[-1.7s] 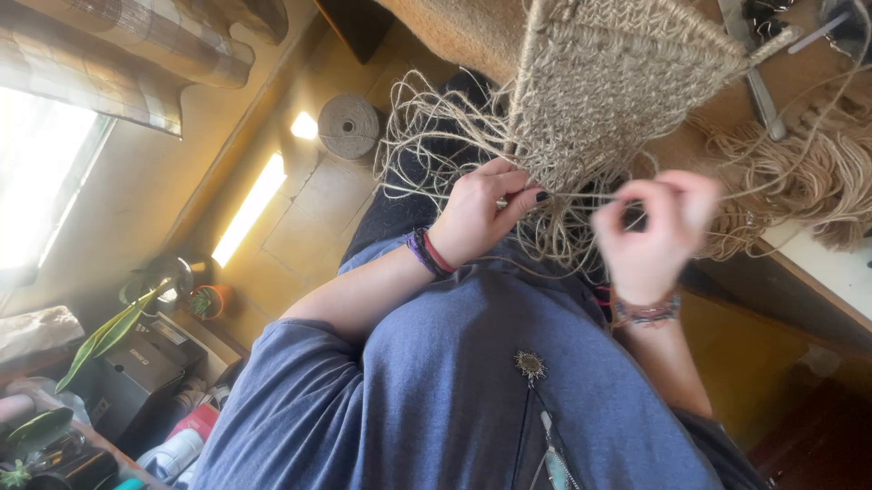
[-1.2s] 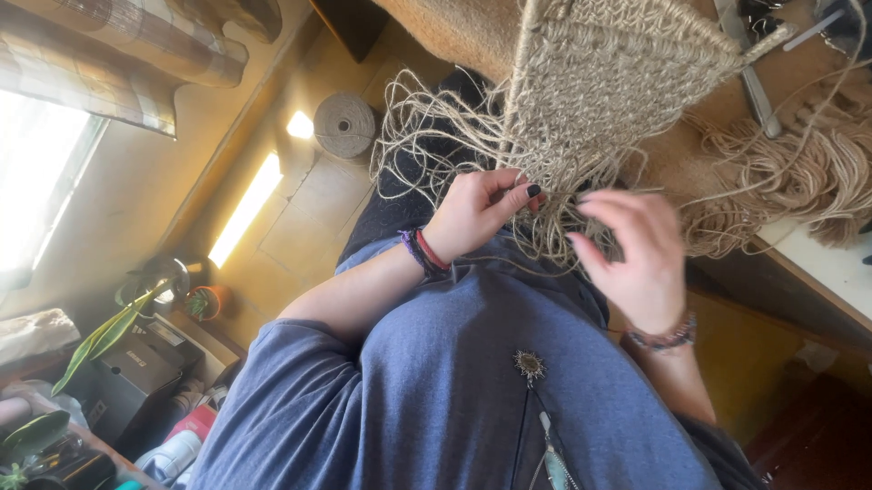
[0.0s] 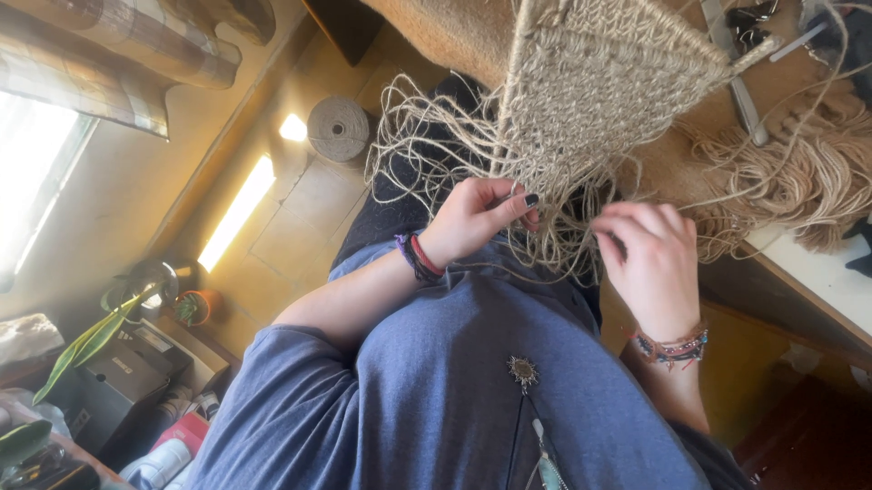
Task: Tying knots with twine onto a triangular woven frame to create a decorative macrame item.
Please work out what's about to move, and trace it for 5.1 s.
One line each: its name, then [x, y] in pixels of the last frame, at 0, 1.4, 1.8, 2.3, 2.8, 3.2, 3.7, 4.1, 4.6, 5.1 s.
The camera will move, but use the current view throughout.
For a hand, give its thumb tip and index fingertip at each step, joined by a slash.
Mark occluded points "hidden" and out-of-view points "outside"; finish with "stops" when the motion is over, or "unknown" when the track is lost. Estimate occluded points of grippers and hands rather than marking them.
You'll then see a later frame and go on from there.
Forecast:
loose jute twine strands: [548, 215] [538, 211] [546, 216] [549, 207] [554, 208] [542, 211] [523, 203] [547, 210] [559, 207] [556, 208]
left hand: [536, 197]/[539, 218] [527, 221]/[522, 177] [513, 205]/[505, 159] [489, 192]/[479, 138] [526, 217]/[523, 209] [518, 223]/[527, 228] [389, 136]/[408, 150] [545, 212]/[555, 188] [567, 184]/[573, 171] [560, 191]/[561, 183]
right hand: [601, 233]/[597, 228] [549, 229]/[541, 227] [613, 178]/[599, 180] [663, 166]/[654, 167] [588, 219]/[577, 217] [549, 192]/[552, 192] [578, 210]/[570, 229] [556, 242]/[551, 248] [630, 204]/[623, 191] [596, 195]/[587, 183]

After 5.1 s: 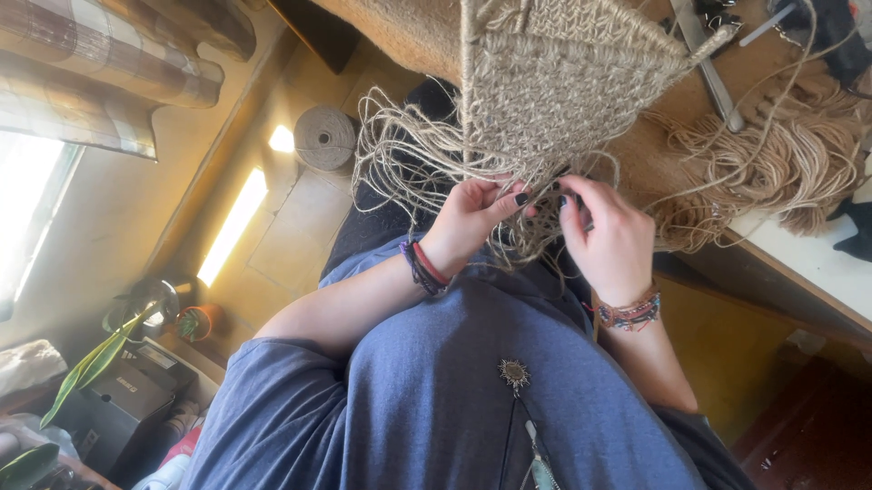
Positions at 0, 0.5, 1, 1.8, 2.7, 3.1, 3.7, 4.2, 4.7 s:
loose jute twine strands: [531, 212] [528, 205] [525, 209] [527, 204] [527, 213] [528, 211] [517, 222] [525, 216] [503, 210]
left hand: [534, 195]/[534, 187] [526, 216]/[536, 227] [535, 251]/[546, 261] [527, 209]/[537, 218] [516, 205]/[531, 210] [522, 219]/[521, 221] [448, 205]/[425, 244] [513, 221]/[513, 210] [394, 220]/[391, 233]
right hand: [570, 197]/[561, 185] [542, 202]/[541, 204] [554, 201]/[536, 193] [531, 211]/[536, 215] [561, 208]/[559, 195] [552, 219]/[530, 192] [562, 205]/[557, 197] [554, 212]/[549, 203] [561, 204]/[559, 193]

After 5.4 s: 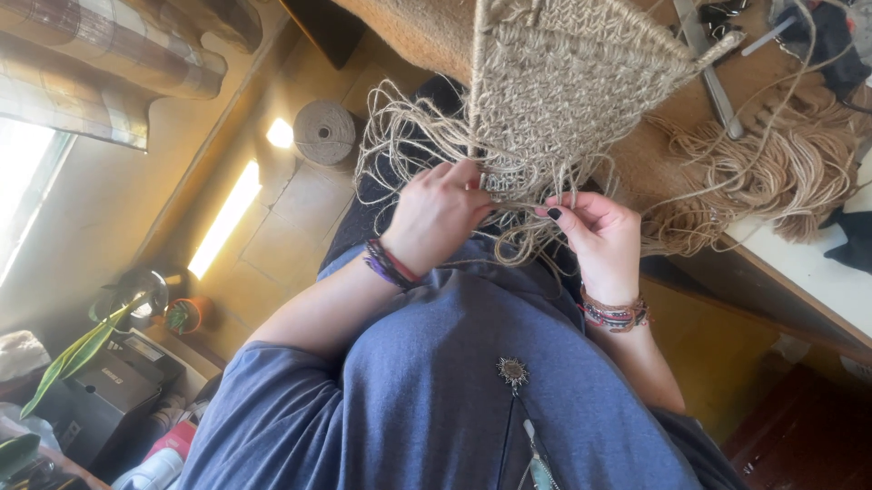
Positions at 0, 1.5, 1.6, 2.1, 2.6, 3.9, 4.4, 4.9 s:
left hand: [490, 209]/[478, 210] [484, 202]/[504, 201] [497, 203]/[500, 228] [515, 213]/[513, 187] [500, 207]/[489, 161] [523, 223]/[518, 234] [476, 189]/[492, 194] [533, 211]/[525, 214]
right hand: [552, 206]/[550, 196] [512, 245]/[508, 246] [511, 242]/[508, 241] [582, 207]/[557, 212] [637, 161]/[606, 153] [549, 195]/[539, 194] [541, 202]/[540, 197] [550, 196]/[548, 184]

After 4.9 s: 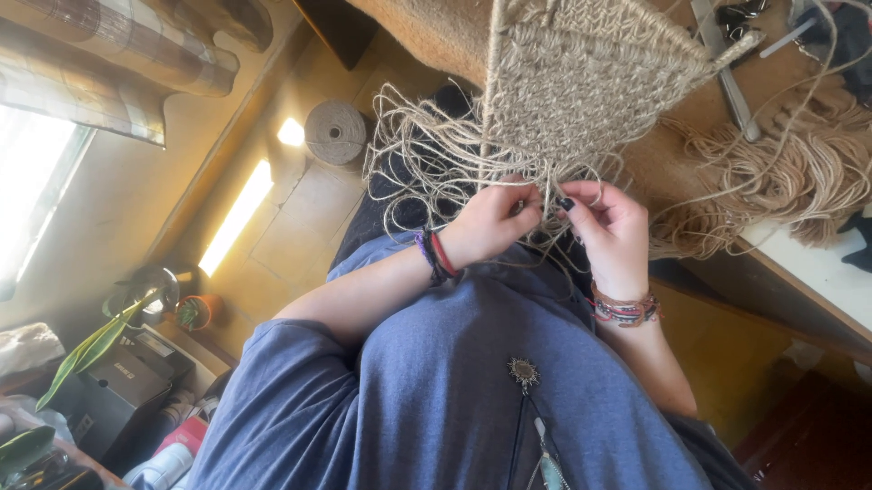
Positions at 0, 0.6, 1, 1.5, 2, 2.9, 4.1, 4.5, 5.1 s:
loose jute twine strands: [542, 201] [544, 201] [551, 207] [549, 210] [552, 209] [540, 203] [548, 207] [559, 206] [536, 205]
left hand: [546, 212]/[537, 215] [547, 201]/[543, 197] [524, 184]/[523, 199] [532, 188]/[530, 204] [544, 192]/[537, 208] [545, 227]/[541, 205] [515, 203]/[503, 212] [546, 216]/[547, 211] [486, 235]/[490, 193]
right hand: [564, 197]/[562, 185] [561, 200]/[561, 193] [649, 243]/[651, 249] [578, 238]/[578, 236] [576, 241]/[581, 250] [530, 237]/[529, 240] [651, 175]/[639, 174] [590, 206]/[587, 195] [582, 202]/[568, 223]

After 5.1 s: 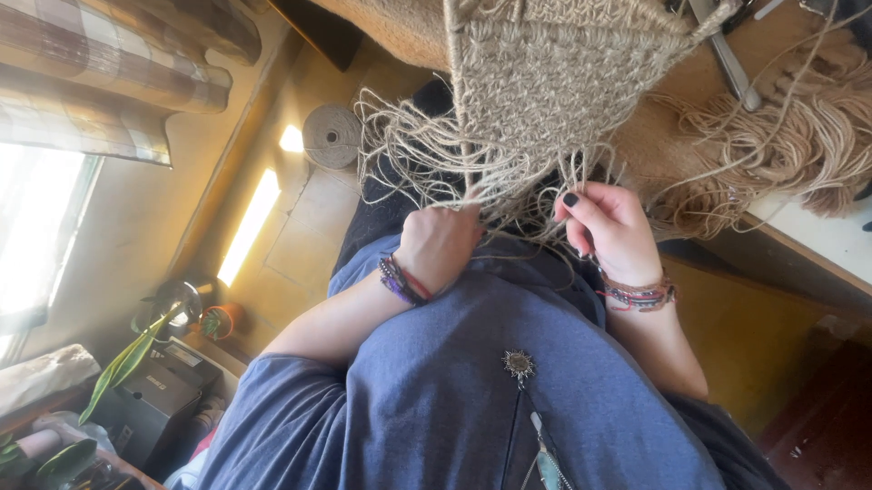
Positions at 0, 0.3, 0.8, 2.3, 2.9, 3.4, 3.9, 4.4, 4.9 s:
loose jute twine strands: [523, 199] [534, 205] [552, 197] [546, 194] [544, 190] [550, 198] stops
left hand: [477, 233]/[478, 190] [485, 223]/[485, 209] [555, 175]/[549, 166] [555, 173]/[555, 178] [570, 218]/[566, 205] [560, 191]/[573, 183] [549, 192]/[556, 189] [547, 200]/[555, 196] [555, 196]/[563, 198]
right hand: [567, 193]/[554, 215] [572, 205]/[561, 227] [565, 212]/[561, 238] [573, 173]/[570, 170] [559, 181]/[558, 177] [575, 200]/[566, 205] [580, 201]/[568, 196] [569, 196]/[573, 177] [572, 214]/[577, 204]

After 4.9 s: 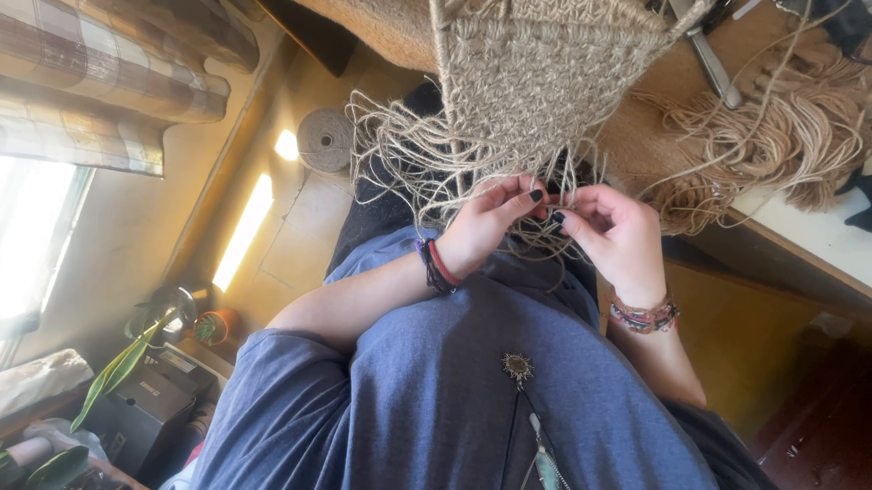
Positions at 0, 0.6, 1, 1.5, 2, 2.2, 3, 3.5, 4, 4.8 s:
loose jute twine strands: [542, 201] [546, 207] [540, 200] [541, 203] [536, 202] [532, 200] [525, 203] [540, 200] [490, 201] [496, 208]
left hand: [544, 194]/[552, 196] [553, 189]/[560, 194] [535, 189]/[545, 197] [543, 199]/[549, 197] [538, 218]/[540, 208] [536, 214]/[537, 204] [489, 198]/[493, 197] [537, 213]/[534, 209] [373, 189]/[344, 205] [446, 230]/[453, 206]
right hand: [562, 212]/[566, 202] [578, 218]/[579, 229] [571, 206]/[559, 186] [560, 204]/[559, 182] [558, 209]/[550, 194] [549, 194]/[541, 184] [570, 209]/[563, 196] [563, 202]/[560, 193] [554, 197]/[553, 189] [539, 221]/[533, 214]

